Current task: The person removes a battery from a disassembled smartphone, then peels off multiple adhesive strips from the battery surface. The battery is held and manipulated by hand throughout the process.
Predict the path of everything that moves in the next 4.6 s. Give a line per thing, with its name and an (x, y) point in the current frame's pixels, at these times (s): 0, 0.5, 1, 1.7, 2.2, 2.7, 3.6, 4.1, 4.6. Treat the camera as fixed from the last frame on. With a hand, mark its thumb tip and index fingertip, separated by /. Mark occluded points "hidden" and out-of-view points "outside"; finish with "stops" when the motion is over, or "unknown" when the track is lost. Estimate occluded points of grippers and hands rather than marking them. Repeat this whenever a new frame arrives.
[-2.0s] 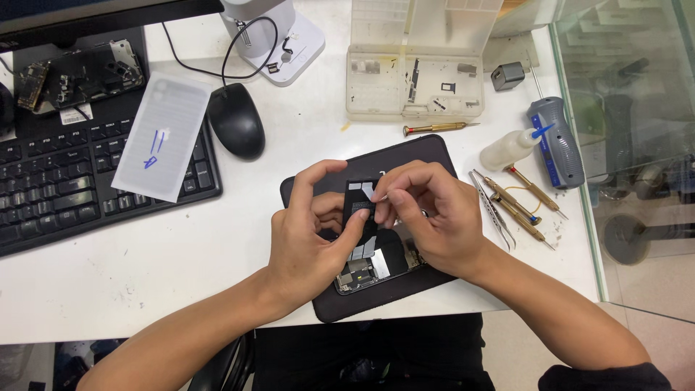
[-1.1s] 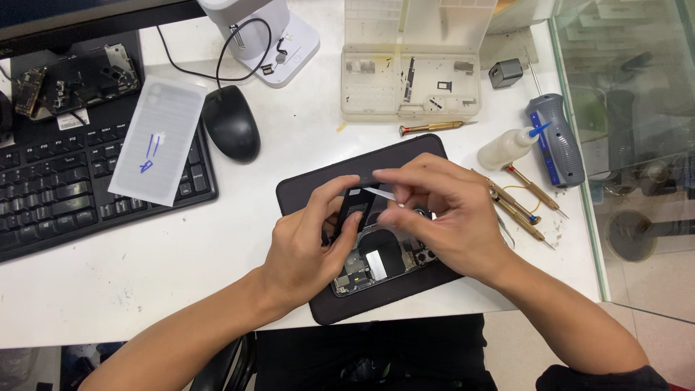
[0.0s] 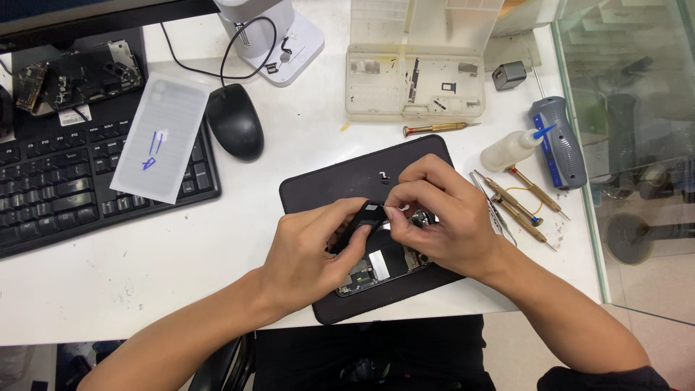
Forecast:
black phone battery: (358, 225) (364, 234) (358, 239) (361, 228) (357, 214) (355, 225) (355, 205) (353, 216) (360, 227)
thin white adhesive strip: (397, 210) (396, 218) (431, 194) (453, 191) stops
left hand: (366, 230)/(364, 204) (372, 223)/(368, 215) (357, 212)/(359, 212) (365, 217)/(363, 199) (358, 229)/(359, 211) (363, 261)/(367, 249) (344, 195)/(349, 176) (352, 200)/(352, 185) (364, 216)/(361, 200)
right hand: (391, 210)/(395, 198) (383, 225)/(387, 217) (436, 168)/(442, 169) (378, 211)/(379, 196) (417, 189)/(416, 187) (409, 175)/(393, 168) (403, 179)/(394, 163) (403, 180)/(402, 167) (382, 214)/(374, 194)

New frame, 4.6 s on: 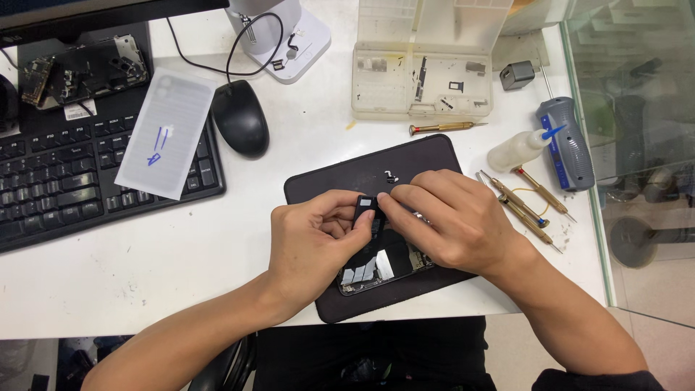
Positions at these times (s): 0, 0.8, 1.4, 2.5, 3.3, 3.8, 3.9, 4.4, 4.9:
black phone battery: (367, 228) (367, 236) (363, 239) (366, 242) (370, 246) (369, 248) (368, 248) (362, 242) (363, 240)
left hand: (371, 217)/(369, 200) (373, 222)/(373, 205) (371, 231)/(373, 211) (372, 229)/(377, 212) (379, 236)/(381, 218) (377, 239)/(379, 221) (376, 236)/(379, 218) (369, 232)/(372, 214) (369, 229)/(372, 212)
right hand: (391, 215)/(383, 195) (393, 215)/(392, 199) (390, 222)/(388, 205) (394, 229)/(391, 211) (395, 226)/(396, 218) (397, 225)/(402, 222) (397, 227)/(400, 219) (382, 222)/(383, 206) (387, 216)/(391, 204)

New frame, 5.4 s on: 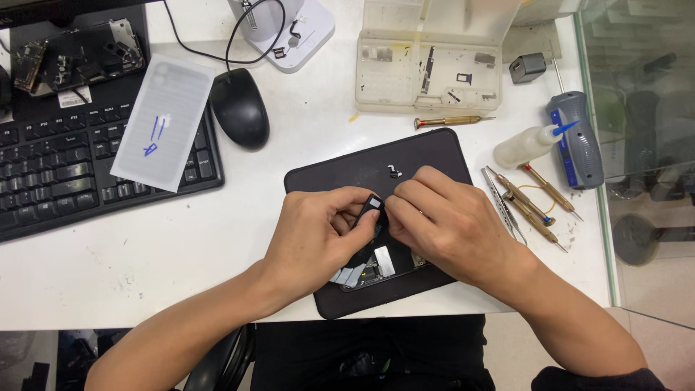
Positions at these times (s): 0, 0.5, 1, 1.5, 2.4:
right hand: (395, 221)/(395, 204) (395, 209)/(399, 208) (394, 222)/(399, 217) (388, 217)/(387, 195) (391, 205)/(400, 200)

